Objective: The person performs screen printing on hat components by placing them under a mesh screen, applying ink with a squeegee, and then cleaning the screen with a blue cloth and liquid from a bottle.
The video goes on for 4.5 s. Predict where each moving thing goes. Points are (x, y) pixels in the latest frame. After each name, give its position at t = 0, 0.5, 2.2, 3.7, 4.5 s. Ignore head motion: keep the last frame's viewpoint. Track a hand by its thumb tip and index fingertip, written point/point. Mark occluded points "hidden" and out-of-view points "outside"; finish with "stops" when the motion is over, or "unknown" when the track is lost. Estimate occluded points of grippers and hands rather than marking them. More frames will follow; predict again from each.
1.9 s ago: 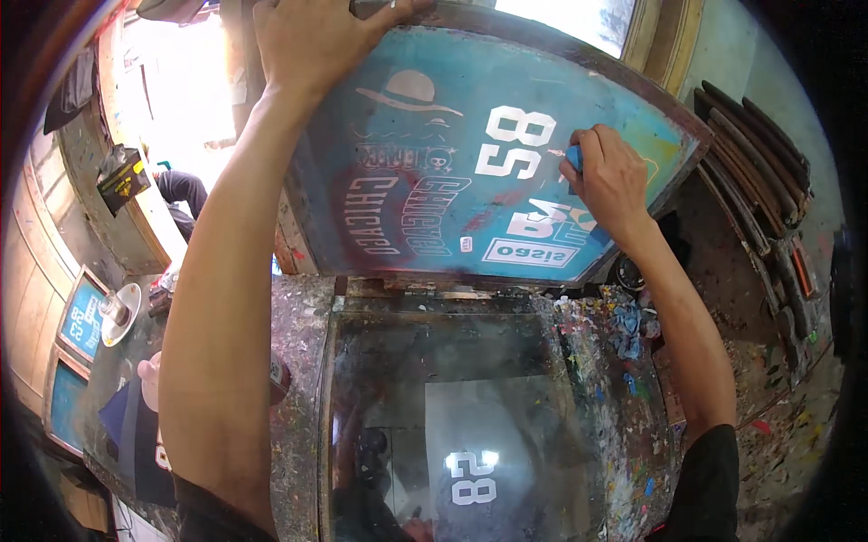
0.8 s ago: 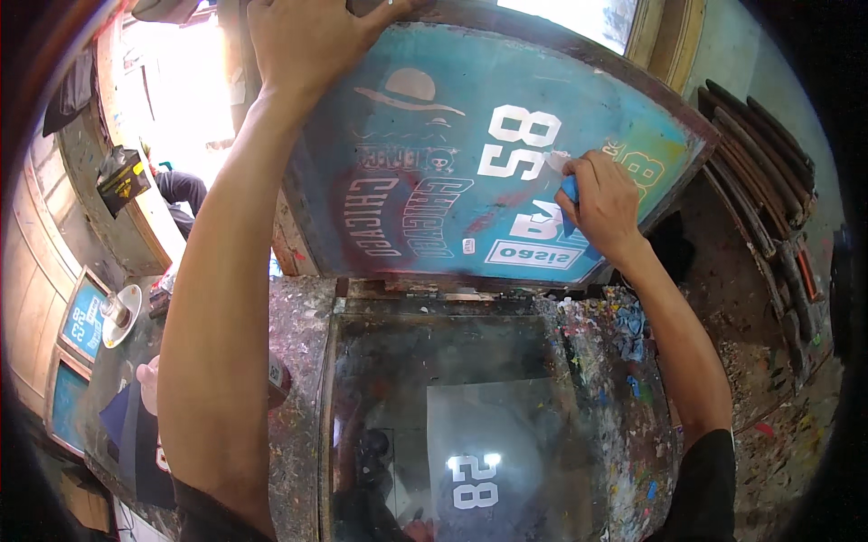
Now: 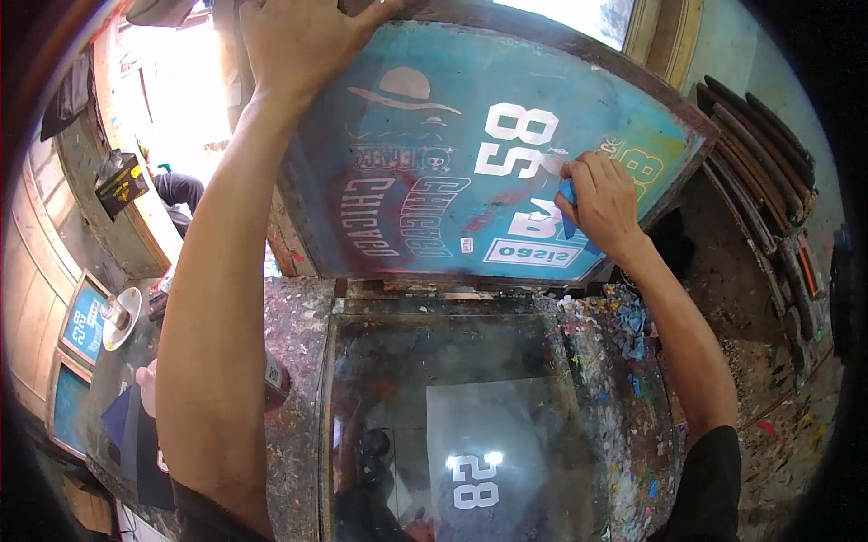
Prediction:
wood-framed blue mesh printing screen: (481, 154) (481, 154) (482, 156) (473, 174) (488, 151)
blue cloth with dark strip: (567, 196) (568, 201) (555, 220) (574, 360) (671, 53)
small piece of translucent tape: (553, 167) (553, 167) (544, 184) (555, 319) (609, 323)
left hand: outside/(332, 5) outside/(332, 3) outside/(330, 9) outside/(323, 4) (413, 10)/outside
right hand: (557, 197)/(568, 173) (563, 198)/(568, 176) (545, 221)/(555, 196) (569, 325)/(571, 322) (604, 70)/(631, 51)

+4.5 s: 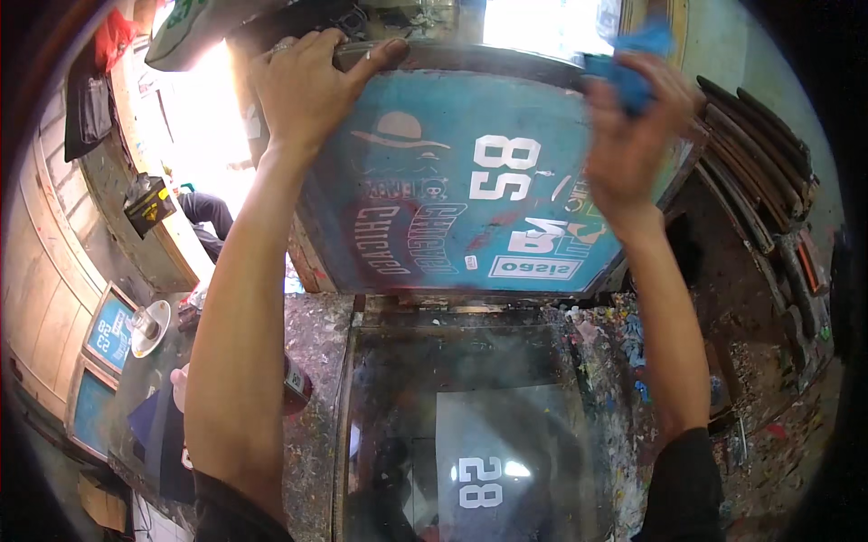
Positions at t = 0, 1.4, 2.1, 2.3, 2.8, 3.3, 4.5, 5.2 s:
wood-framed blue mesh printing screen: (477, 179) (476, 434) (460, 441) (459, 443) (449, 451) (437, 451) (466, 449) (479, 439)
blue cloth with dark strip: (632, 70) (508, 413) (460, 484) (479, 424) (499, 394) (404, 465) (485, 397) outside
left hand: (401, 58)/(332, 44) (376, 541)/(358, 532) outside/(364, 529) (383, 535)/(363, 524) (398, 531)/(378, 519) (385, 536)/(371, 528) (378, 536)/(354, 526) (380, 541)/(345, 526)
right hand: (570, 98)/(593, 75) (511, 448)/(502, 438) (480, 490)/(464, 490) (485, 465)/(472, 460) (499, 427)/(483, 403) (409, 455)/(393, 438) (454, 457)/(460, 454) outside

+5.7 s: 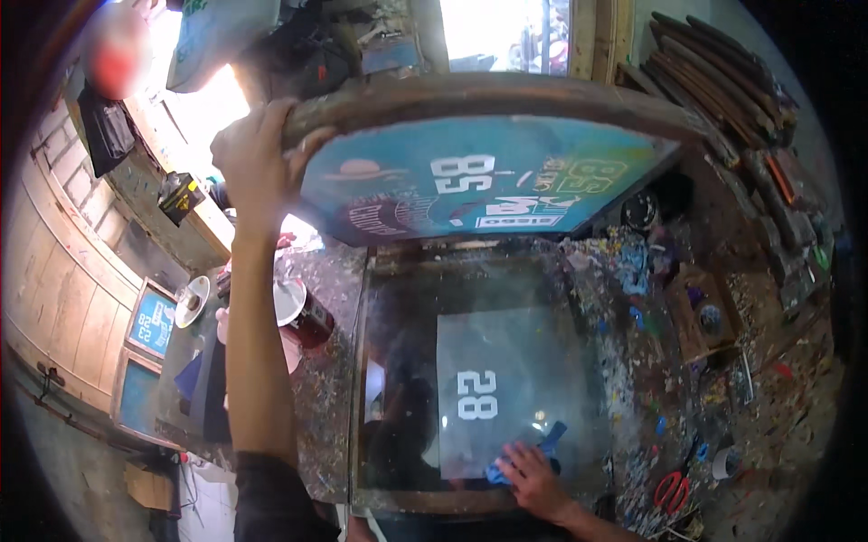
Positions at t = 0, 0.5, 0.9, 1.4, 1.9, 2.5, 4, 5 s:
wood-framed blue mesh printing screen: (468, 176) (437, 144) (444, 157) (462, 147) (508, 202) (479, 155) (447, 164) (463, 167)
blue cloth with dark strip: (522, 458) (537, 218) (499, 243) (646, 439) (672, 415) stops
small stained light-blue rag: (633, 266) (633, 266) (633, 266) (633, 266) (633, 266) hidden (490, 343) (489, 424)
left hand: (321, 133)/(290, 108) (354, 66)/(316, 55) (355, 51)/(313, 58) (317, 79)/(294, 67) (305, 196)/(263, 163) (323, 121)/(290, 103) (354, 95)/(306, 89) (344, 104)/(299, 96)
right hand: (508, 478)/(501, 461) (551, 205)/(549, 194) (499, 240)/(513, 238) (650, 415)/(637, 439) (624, 314)/(638, 299) (612, 263)/(614, 257) (479, 396)/(471, 380) (498, 430)/(484, 416)

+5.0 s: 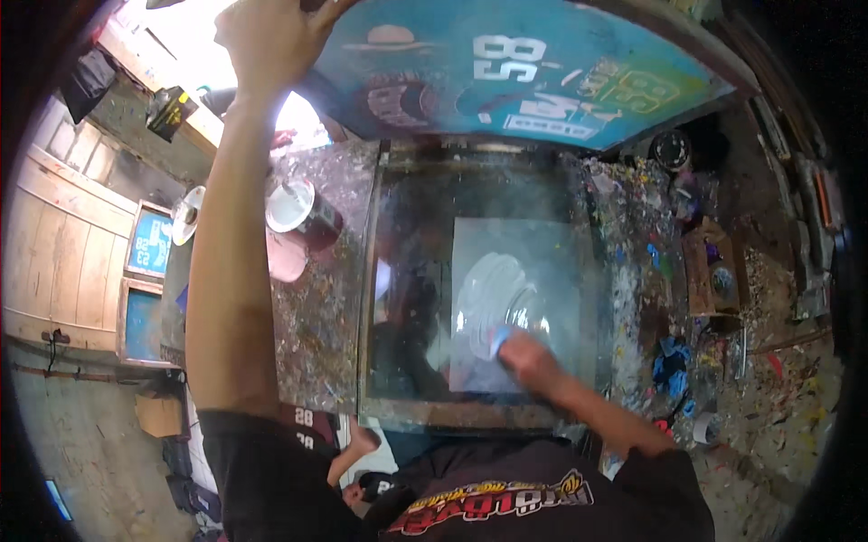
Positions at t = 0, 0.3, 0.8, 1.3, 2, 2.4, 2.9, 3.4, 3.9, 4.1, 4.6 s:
wood-framed blue mesh printing screen: (509, 70) (513, 74) (494, 76) (516, 76) (507, 91) (510, 100) (503, 95) (484, 130) (484, 270) stops
blue cloth with dark strip: (673, 373) (673, 373) (673, 373) (606, 303) (450, 327) (439, 371) (544, 287) (550, 274) (411, 405) (435, 430) (332, 343)
small stained light-blue rag: (499, 339) (481, 333) (668, 211) stops
left hand: outside outside (312, 12)/outside outside (374, 16)/(300, 1) (371, 56)/(298, 31) (359, 62)/(294, 31) (370, 135)/(295, 94) (407, 379)/(386, 353) (412, 379)/(395, 352) (320, 310)/(317, 297)
right hand: (506, 345)/(494, 329) (492, 343)/(478, 332) (672, 258)/(679, 246) (605, 312)/(617, 295) (460, 344)/(456, 304) (439, 389)/(437, 359) (537, 311)/(544, 269) (529, 309)/(543, 269) (417, 422)/(413, 407) (424, 393)/(423, 396) (345, 331)/(336, 302)

